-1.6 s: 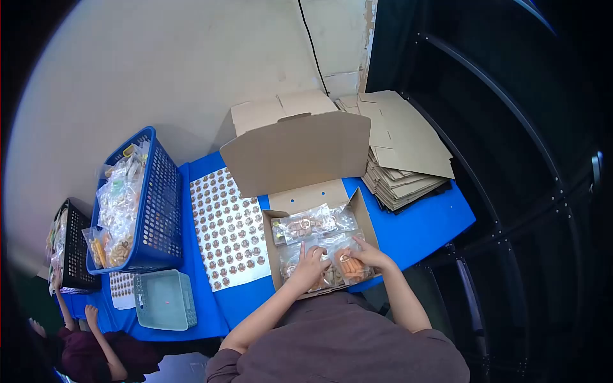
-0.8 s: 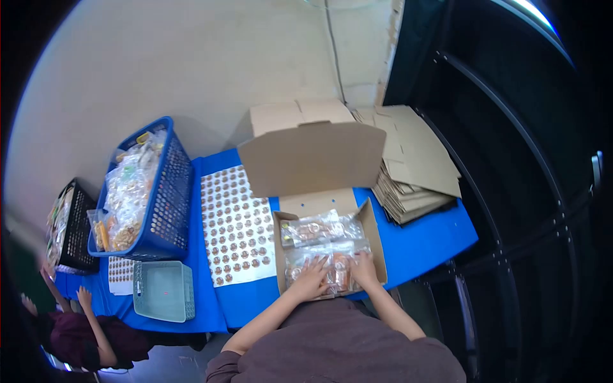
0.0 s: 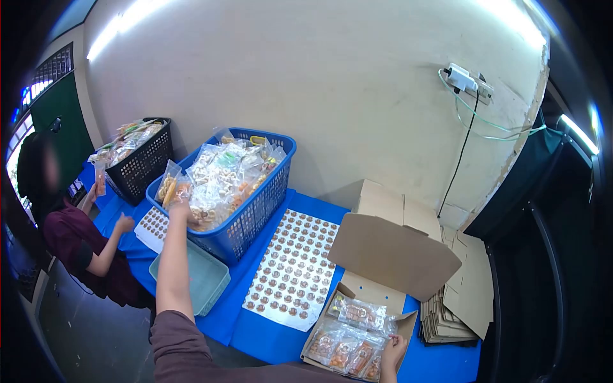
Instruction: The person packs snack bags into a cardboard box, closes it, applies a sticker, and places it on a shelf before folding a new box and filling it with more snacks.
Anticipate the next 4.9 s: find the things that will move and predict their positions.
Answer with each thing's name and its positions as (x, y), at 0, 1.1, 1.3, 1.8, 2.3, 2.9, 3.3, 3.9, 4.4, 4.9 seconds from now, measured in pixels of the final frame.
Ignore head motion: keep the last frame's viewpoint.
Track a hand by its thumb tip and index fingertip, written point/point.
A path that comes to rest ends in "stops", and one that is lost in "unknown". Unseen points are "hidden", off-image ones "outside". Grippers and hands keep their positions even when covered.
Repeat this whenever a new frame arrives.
clear bag of yellow stick snacks: (172, 191) (171, 190) (172, 176) (266, 265) (339, 330) (338, 347) (332, 351) (334, 343) (337, 348) (336, 340)
left hand: (193, 219)/(184, 193) (203, 208)/(186, 179) (175, 177)/(166, 175) (261, 284)/(255, 278) (338, 343)/(327, 316) (344, 347)/(343, 328) (331, 336)/(333, 330) (337, 348)/(337, 319) (333, 342)/(339, 337) (337, 347)/(334, 318)
right hand: (393, 341)/(392, 337) (389, 343)/(389, 340) (392, 342)/(392, 339) (379, 332)/(378, 329) (349, 335)/(349, 324) (359, 328)/(352, 322) (349, 333)/(338, 333) (342, 341)/(343, 323) (341, 336)/(338, 335) (351, 334)/(346, 323)

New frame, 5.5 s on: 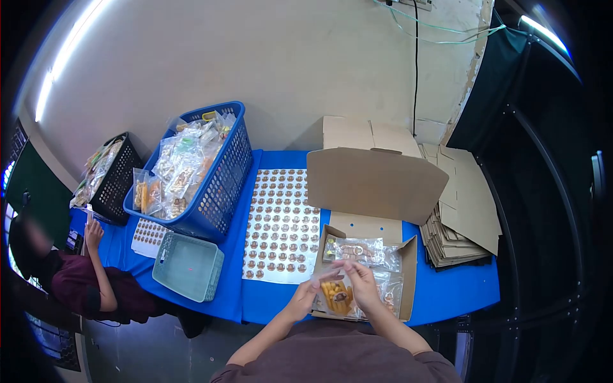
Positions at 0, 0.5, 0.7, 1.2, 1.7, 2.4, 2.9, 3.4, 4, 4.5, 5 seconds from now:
clear bag of yellow stick snacks: (336, 292) (332, 288) (347, 291) (334, 305) (323, 284) (346, 258) (316, 278) (323, 286) (331, 281) (334, 287) (330, 294)
left hand: (323, 282)/(334, 273) (334, 289)/(335, 278) (339, 293)/(341, 278) (314, 277)/(319, 272) (327, 285)/(326, 272) (320, 281)/(315, 260) (320, 281)/(312, 265) (326, 284)/(325, 272) (337, 293)/(325, 262) (332, 287)/(332, 280) (322, 282)/(328, 277)
right hand: (341, 267)/(332, 267) (343, 274)/(338, 267) (362, 262)/(355, 260) (343, 277)/(331, 275) (326, 281)/(328, 266) (360, 257)/(352, 248) (330, 274)/(341, 253) (341, 270)/(336, 270) (334, 277)/(332, 261) (329, 281)/(351, 246) (326, 289)/(337, 260)

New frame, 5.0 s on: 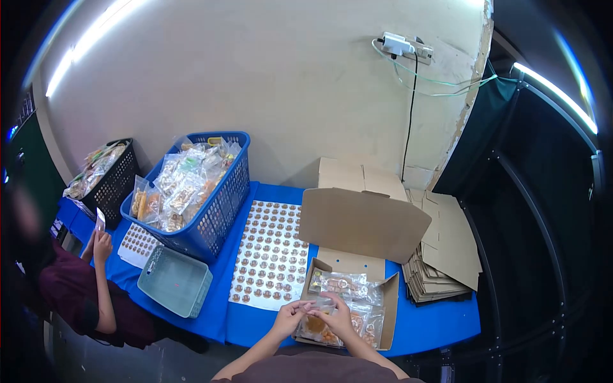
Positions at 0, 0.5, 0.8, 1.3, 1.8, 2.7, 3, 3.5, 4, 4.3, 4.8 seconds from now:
clear bag of yellow stick snacks: (316, 319) (317, 324) (319, 324) (322, 310) (322, 319) (314, 319) (324, 312) (325, 317) (342, 294) (327, 296) (391, 286)
left hand: (310, 307)/(315, 304) (303, 299)/(313, 297) (304, 299)/(307, 288) (327, 322)/(321, 297) (313, 310)/(317, 302) (295, 296)/(302, 297) (310, 307)/(317, 298) (310, 307)/(320, 306) (330, 321)/(328, 297) (317, 303)/(317, 298) (326, 316)/(327, 306)
right hand: (313, 313)/(324, 288) (325, 304)/(318, 301) (327, 306)/(319, 304) (329, 305)/(330, 291) (335, 295)/(324, 293) (324, 303)/(312, 298) (330, 308)/(322, 296) (329, 308)/(324, 307) (352, 296)/(341, 291) (337, 301)/(338, 292) (387, 298)/(394, 299)

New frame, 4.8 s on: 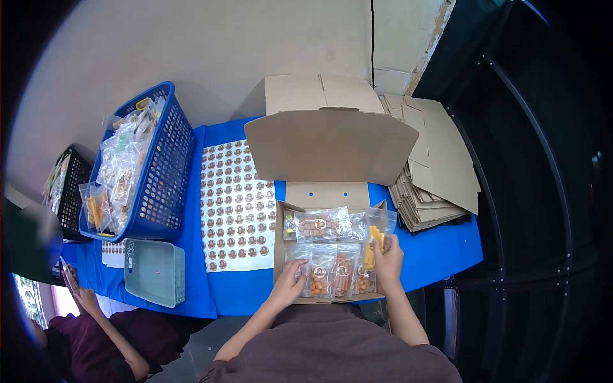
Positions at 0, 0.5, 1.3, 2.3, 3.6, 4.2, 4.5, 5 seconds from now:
clear bag of yellow stick snacks: (375, 240) (357, 273) (350, 272) (350, 279) stops
clear bag of pale ring snacks: hidden hidden hidden hidden (100, 191) (226, 221) (313, 286) (294, 279)
left hand: (306, 274)/(306, 260) (312, 283)/(311, 273) unknown
right hand: (376, 241)/(383, 241) (357, 270)/(363, 264) (350, 267)/(351, 264) (342, 275)/(353, 256) (342, 271)/(352, 255) (311, 267)/(314, 250) (303, 286)/(303, 253) (299, 283)/(295, 275)

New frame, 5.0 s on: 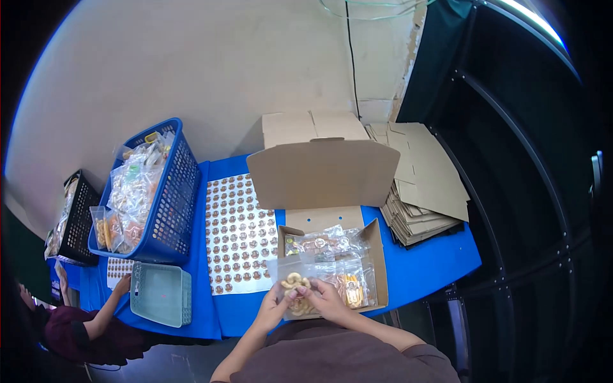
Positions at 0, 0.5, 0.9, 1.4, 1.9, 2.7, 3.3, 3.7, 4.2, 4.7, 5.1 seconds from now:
clear bag of pale ring snacks: (296, 287) (292, 292) (295, 291) (301, 314) (290, 282) (291, 305) (283, 279) (285, 301) (284, 309) (282, 281) (293, 295)
left hand: (293, 292)/(294, 280) (288, 295)/(288, 285) (298, 302)/(289, 285) (290, 298)/(288, 294) (278, 300)/(271, 274) (274, 297)/(287, 288) (271, 296)/(268, 277) (289, 302)/(281, 288) (263, 293)/(276, 286) (274, 287)/(278, 277) (285, 291)/(279, 285)
right hand: (300, 290)/(297, 284) (297, 290)/(292, 288) (298, 293)/(300, 283) (301, 301)/(294, 297) (300, 285)/(295, 269) (292, 285)/(285, 286) (292, 281)/(284, 272) (282, 287)/(288, 263) (284, 284)/(275, 282) (284, 287)/(282, 270) (296, 285)/(291, 284)

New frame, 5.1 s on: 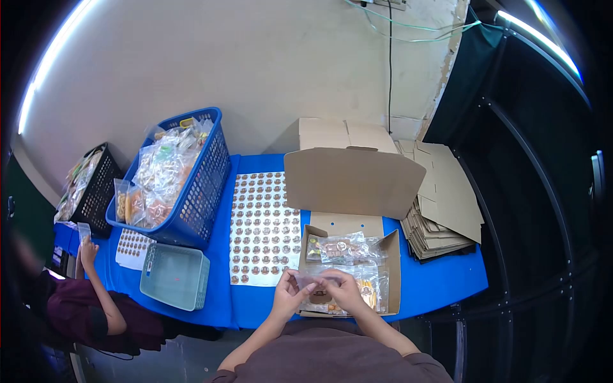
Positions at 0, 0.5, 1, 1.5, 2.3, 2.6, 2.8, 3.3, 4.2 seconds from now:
clear bag of pale ring snacks: (317, 288) (326, 274) (316, 285) (325, 268) (332, 284) (313, 285) (311, 287) (317, 289) (386, 291)
left hand: (310, 284)/(305, 278) (310, 285)/(310, 263) (307, 279)/(314, 277) (316, 285)/(312, 261) (322, 302)/(315, 278) (308, 288)/(309, 278) (305, 288)/(308, 279) (321, 300)/(316, 284) (318, 304)/(317, 293)
right hand: (321, 279)/(316, 278) (335, 276)/(334, 259) (322, 279)/(318, 276) (338, 269)/(332, 256) (349, 256)/(349, 257) (315, 275)/(319, 264) (311, 282)/(312, 269) (317, 283)/(318, 276) (386, 276)/(390, 273)

